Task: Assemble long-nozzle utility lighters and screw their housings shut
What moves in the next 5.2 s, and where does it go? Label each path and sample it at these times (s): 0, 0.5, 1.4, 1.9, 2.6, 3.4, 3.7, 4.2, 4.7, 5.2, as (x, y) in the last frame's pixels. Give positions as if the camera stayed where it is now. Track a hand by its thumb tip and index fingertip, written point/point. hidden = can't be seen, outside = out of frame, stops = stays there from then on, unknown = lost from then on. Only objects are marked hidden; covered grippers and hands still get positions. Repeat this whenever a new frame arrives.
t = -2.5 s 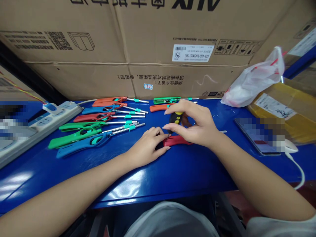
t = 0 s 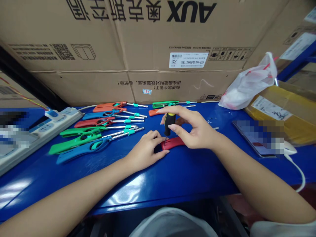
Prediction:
black and yellow screwdriver: (169, 122) (169, 124) (169, 125) (166, 125) (168, 126) (185, 108) (193, 103) (205, 104) (189, 120) (186, 118)
red utility lighter: (176, 142) (176, 142) (175, 142) (174, 143) (173, 144) (176, 140) (175, 140) (166, 123) (167, 114) (167, 117)
left hand: (168, 151)/(170, 141) (168, 151)/(169, 141) (168, 151)/(169, 141) (168, 151)/(168, 144) (168, 151)/(168, 144) (161, 151)/(163, 141) (165, 148)/(165, 136) (156, 127)/(157, 121) (159, 119)/(159, 116) (160, 105)/(160, 102)
right hand: (169, 127)/(158, 115) (168, 129)/(160, 115) (168, 129)/(158, 115) (166, 131)/(157, 118) (164, 132)/(156, 119) (182, 106)/(192, 97) (192, 109)/(198, 101) (201, 108)/(201, 107) (190, 120)/(185, 121) (186, 121)/(181, 121)

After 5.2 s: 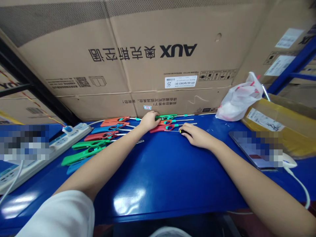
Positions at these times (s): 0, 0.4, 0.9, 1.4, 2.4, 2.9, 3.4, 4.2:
black and yellow screwdriver: (183, 131) (186, 122) (185, 114) (186, 114) (173, 116) (170, 115) (168, 115) (196, 130)
green lighter housing half: (165, 118) (166, 118) (166, 118) (164, 116) (158, 158) (157, 158) (157, 158) (166, 151)
green lighter housing half: (167, 116) (168, 116) (167, 115) (167, 113) (162, 147) (158, 140) (165, 168) (166, 168)
metal lighter nozzle with wires: (185, 115) (185, 115) (179, 115) (179, 115) (189, 149) (187, 149) (187, 149) (192, 146)
teal lighter trigger: hidden hidden hidden hidden (169, 123) (168, 121) (167, 119) (174, 143)
dark lighter fuel tank: hidden hidden hidden hidden (150, 157) (149, 160) (149, 160) (155, 151)
left hand: (160, 119)/(159, 116) (159, 121)/(160, 117) (156, 121)/(159, 118) (155, 120)/(158, 116) (150, 147)/(155, 141) (147, 143)/(151, 142) (155, 165)/(162, 161) (159, 152)/(161, 148)
right hand: (182, 133)/(179, 134) (186, 126)/(183, 124) (183, 118)/(182, 115) (187, 116)/(183, 116) (168, 120)/(170, 117) (168, 121)/(169, 118) (165, 119)/(167, 117) (192, 134)/(192, 135)

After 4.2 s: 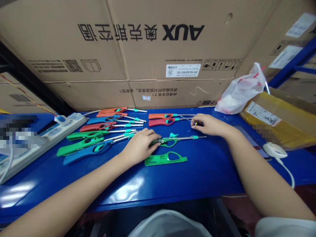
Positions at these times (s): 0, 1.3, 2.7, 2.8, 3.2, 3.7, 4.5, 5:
black and yellow screwdriver: (196, 122) (190, 131) stops
green lighter housing half: (165, 142) (161, 141) (161, 138) (161, 138) (161, 138) (161, 138) (165, 138) (162, 133)
metal lighter nozzle with wires: (192, 138) (175, 142) (174, 142) (174, 142) (175, 144) (178, 145) (183, 145) (183, 145)
teal lighter trigger: (173, 135) hidden hidden hidden hidden hidden (175, 134) (173, 142)
left hand: (158, 144)/(161, 140) (157, 147)/(159, 146) (157, 143)/(162, 140) (157, 143)/(163, 141) (157, 146)/(164, 144) (155, 148)/(159, 146) (158, 151)/(159, 145) (156, 149)/(160, 145)
right hand: (192, 126)/(191, 128) (168, 143)/(169, 145) (169, 142)/(168, 143) (168, 144)/(168, 147) (168, 146)/(169, 150) (171, 149)/(169, 147) (181, 134)/(173, 133) (176, 144)/(172, 142)

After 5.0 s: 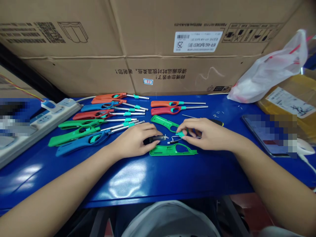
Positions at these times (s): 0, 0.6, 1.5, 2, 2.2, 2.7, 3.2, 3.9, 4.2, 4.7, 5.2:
green lighter housing half: (173, 150) (172, 150) (169, 148) (169, 147) (169, 147) (170, 146) (170, 146) (170, 144) (169, 144) stops
metal lighter nozzle with wires: (192, 137) (189, 138) (191, 143) (191, 144) (189, 144) (188, 141) (189, 144) (188, 140) (188, 142) (187, 141) (186, 138)
dark lighter fuel tank: (156, 138) (161, 136) (163, 133) stops
left hand: (160, 141)/(164, 136) (166, 158)/(166, 149) (163, 156)/(165, 146) (163, 155)/(165, 145) (164, 154)/(166, 145) (164, 152)/(168, 147) (162, 145)/(167, 143) (164, 143)/(169, 140) stops
right hand: (184, 136)/(178, 133) (184, 139)/(182, 138) (196, 143)/(195, 144) (194, 146)/(196, 145) (193, 144)/(195, 146) (193, 140)/(192, 143) (193, 144)/(194, 146) (193, 141)/(193, 143) (193, 144)/(190, 146) (186, 145)/(191, 145) (185, 141)/(189, 141)

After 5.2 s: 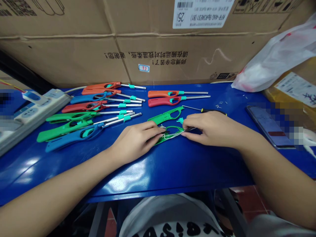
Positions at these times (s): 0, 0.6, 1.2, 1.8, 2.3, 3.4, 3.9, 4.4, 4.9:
metal lighter nozzle with wires: (186, 130) (187, 128) (188, 133) (188, 138) (188, 138) (188, 137) (184, 137) (187, 136) (182, 136)
teal lighter trigger: (180, 120) (180, 120) (180, 120) (180, 120) (180, 120) (180, 120) (180, 120) (178, 126) (170, 136)
right hand: (185, 134)/(189, 134) (189, 128)/(188, 131) (193, 131)/(189, 135) (193, 138)/(191, 142) (188, 137)/(190, 142) (190, 137)/(193, 140) (184, 136)/(190, 136) (184, 128)/(185, 130) (179, 137)/(181, 140)

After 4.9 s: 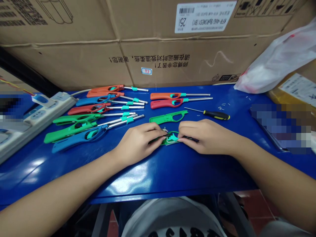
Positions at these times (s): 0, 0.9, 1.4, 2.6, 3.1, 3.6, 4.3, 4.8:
left hand: (164, 138)/(169, 135) (164, 139)/(170, 134) (167, 143)/(172, 134) stops

